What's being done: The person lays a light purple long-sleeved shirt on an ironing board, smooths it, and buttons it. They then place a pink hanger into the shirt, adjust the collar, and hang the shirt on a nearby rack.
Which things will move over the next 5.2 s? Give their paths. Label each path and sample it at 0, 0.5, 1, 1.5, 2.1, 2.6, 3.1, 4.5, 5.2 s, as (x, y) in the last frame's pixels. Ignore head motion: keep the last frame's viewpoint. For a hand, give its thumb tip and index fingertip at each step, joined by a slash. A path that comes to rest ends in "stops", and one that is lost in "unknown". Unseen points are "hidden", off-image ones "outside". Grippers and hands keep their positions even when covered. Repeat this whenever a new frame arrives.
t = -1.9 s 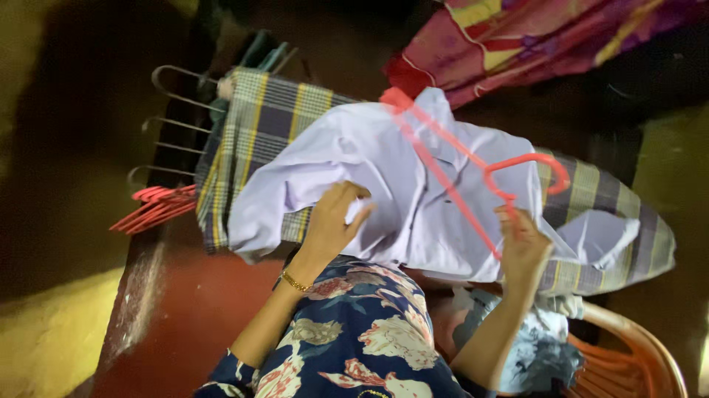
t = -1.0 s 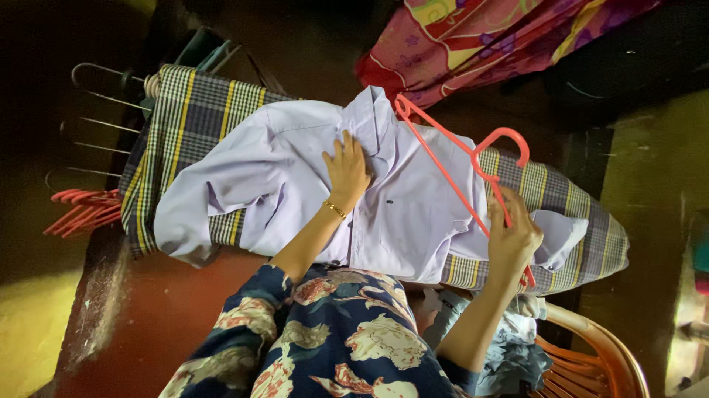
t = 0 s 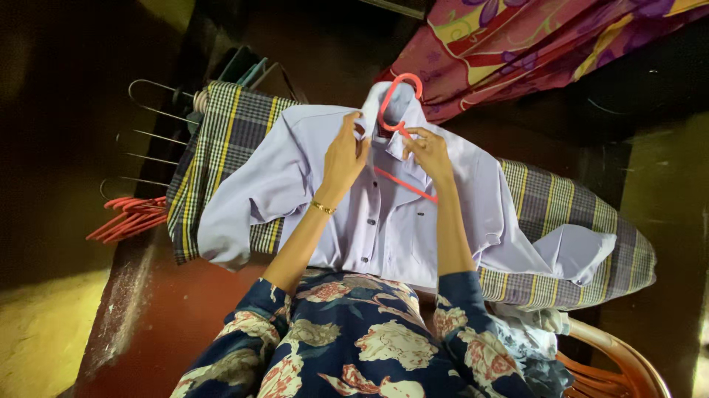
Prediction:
light purple long-sleeved shirt: (382, 205) (384, 210) (387, 209) (392, 208) (392, 197) (386, 204) (384, 203) (368, 219) (365, 221)
pink plastic hanger: (397, 135) (401, 133) (404, 133) (407, 131) (404, 156) stops
left hand: (370, 140)/(363, 120) (397, 197)/(396, 191) (395, 195)/(395, 190) (400, 183)/(401, 183) (348, 189)/(338, 164) (299, 234)/(282, 238) (271, 223)/(278, 224) (228, 231)/(228, 239) (345, 194)/(347, 187)
right hand: (405, 142)/(403, 135) (419, 142)/(412, 141) (420, 173)/(431, 171) (454, 162)/(463, 164) (456, 192)/(462, 181) (484, 242)/(487, 258) (488, 250)/(483, 249) (481, 271)/(478, 290) (385, 194)/(373, 180)

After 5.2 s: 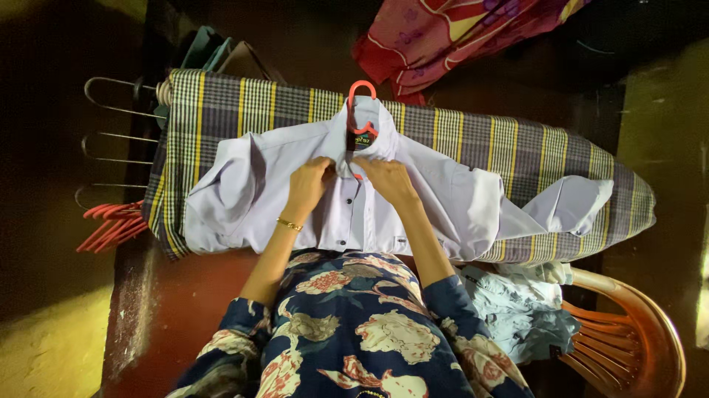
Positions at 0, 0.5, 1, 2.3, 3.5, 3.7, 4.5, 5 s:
left hand: (331, 173)/(332, 165) (353, 167)/(354, 155) (353, 175)/(359, 164) (362, 164)/(360, 169) (360, 170)/(358, 173) (358, 168)/(356, 171) (362, 166)/(365, 168) (366, 168)/(363, 172)
right hand: (373, 170)/(358, 156) (372, 166)/(370, 163) (376, 183)/(375, 175) (374, 177)/(375, 174) (375, 172)/(373, 169) stops

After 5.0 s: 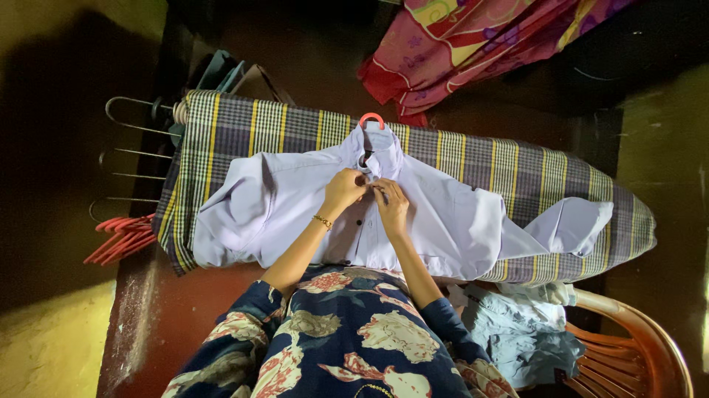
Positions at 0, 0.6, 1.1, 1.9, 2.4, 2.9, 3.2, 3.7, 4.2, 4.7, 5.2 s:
left hand: (369, 186)/(366, 190) (361, 186)/(362, 188) (366, 189)/(360, 184) (365, 183)/(369, 186) (363, 185)/(365, 192) (364, 185)/(359, 193) (361, 188)/(357, 193) (358, 188)/(353, 184) (355, 180)/(363, 149) (353, 171)/(358, 161) (354, 153)/(339, 147)
right hand: (376, 190)/(376, 185) (374, 190)/(368, 179) (374, 186)/(373, 179) (375, 184)/(380, 171) (369, 195)/(373, 180) (373, 197)/(374, 182) (375, 197)/(373, 183) (370, 196)/(374, 182) (389, 176)/(378, 151) (411, 175)/(405, 170) (381, 153)/(392, 146)

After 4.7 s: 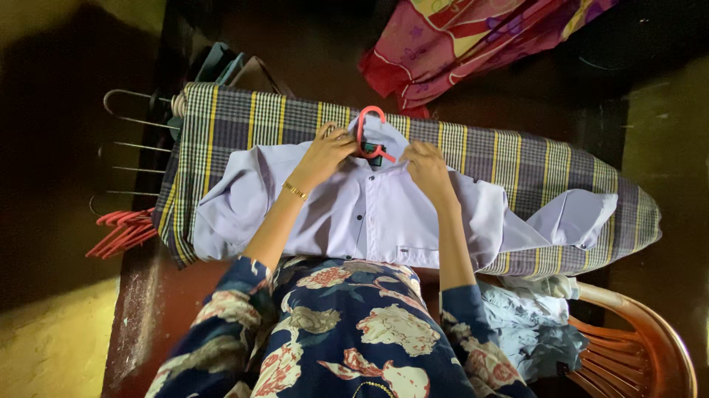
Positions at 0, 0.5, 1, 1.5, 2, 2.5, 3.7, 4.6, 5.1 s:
light purple long-sleeved shirt: (366, 206) (361, 210) (362, 218) (367, 227) (369, 236) (374, 227) (370, 234) (367, 223) (362, 219)
pink plastic hanger: (369, 150) (369, 150) (369, 150) (369, 150) (369, 150) (369, 150) (369, 150) (369, 150) (356, 173)
left hand: (349, 161)/(354, 151) (350, 142)/(335, 136) (342, 162)/(346, 163) (340, 177)/(347, 172) (336, 193)/(344, 189) (337, 230)/(340, 240) (331, 181)/(338, 187) (324, 195)/(320, 173) (295, 176)/(291, 161)
right hand: (407, 164)/(401, 160) (378, 143)/(388, 136) (403, 166)/(394, 167) (407, 183)/(404, 162) (408, 194)/(409, 175) (395, 232)/(405, 240) (403, 181)/(395, 186) (399, 160)/(405, 143) (369, 134)/(364, 135)

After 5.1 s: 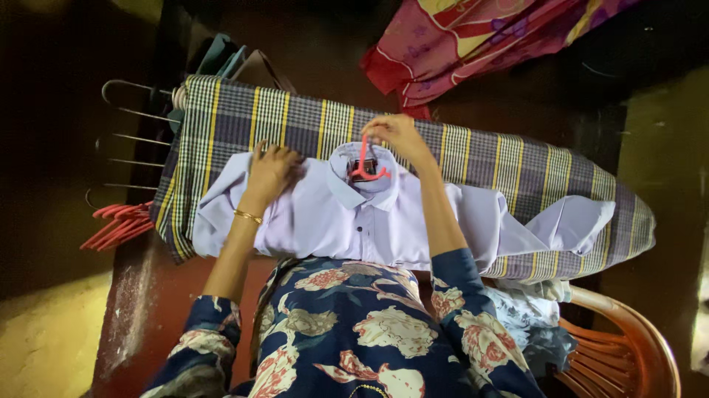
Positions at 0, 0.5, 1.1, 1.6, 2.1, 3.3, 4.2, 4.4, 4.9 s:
light purple long-sleeved shirt: (363, 217) (358, 202) (359, 199) (363, 209) (388, 225) (368, 177) stops
pink plastic hanger: (363, 171) (375, 128) (364, 128) (375, 141) (426, 152) (376, 73) stops
left hand: (297, 170)/(294, 155) (267, 138)/(260, 132) (299, 150)/(286, 138) (282, 174)/(269, 160) (258, 191)/(262, 177) (366, 157)/(365, 149) (373, 149)/(376, 155) stops
right hand: (374, 131)/(368, 131) (392, 87)/(390, 85) (405, 124)/(409, 123) (440, 184)/(449, 177) (516, 214)/(523, 206) (377, 150)/(381, 150) (386, 155)/(389, 148) (385, 154)/(387, 148) (383, 153)/(382, 149)

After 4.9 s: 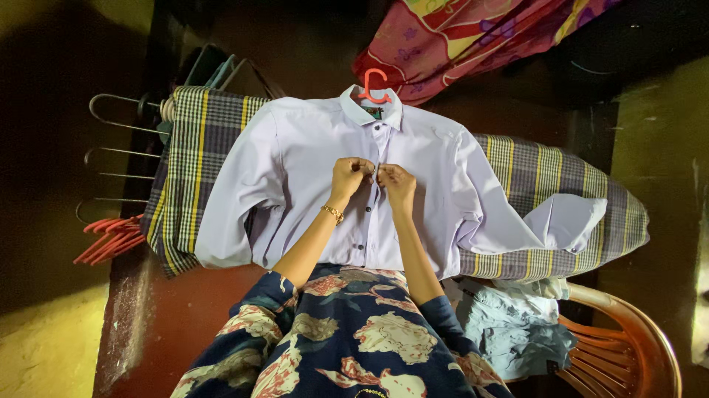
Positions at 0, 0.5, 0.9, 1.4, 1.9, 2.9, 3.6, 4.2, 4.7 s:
light purple long-sleeved shirt: (368, 196) (368, 194) (366, 194) (366, 196) (365, 197) (372, 184) stops
left hand: (369, 167)/(372, 170) (370, 169)/(371, 168) (364, 168)/(366, 167) (369, 171)/(363, 175) (366, 171)/(362, 171) (362, 212)/(366, 203) (373, 205)/(375, 205) stops
right hand: (381, 171)/(379, 167) (375, 169)/(379, 166) (377, 169)/(378, 167) (376, 172)/(379, 169) (377, 171)/(374, 172) (383, 213)/(387, 208) (385, 210)/(390, 207) (381, 207)/(383, 207) (383, 207)/(383, 206)

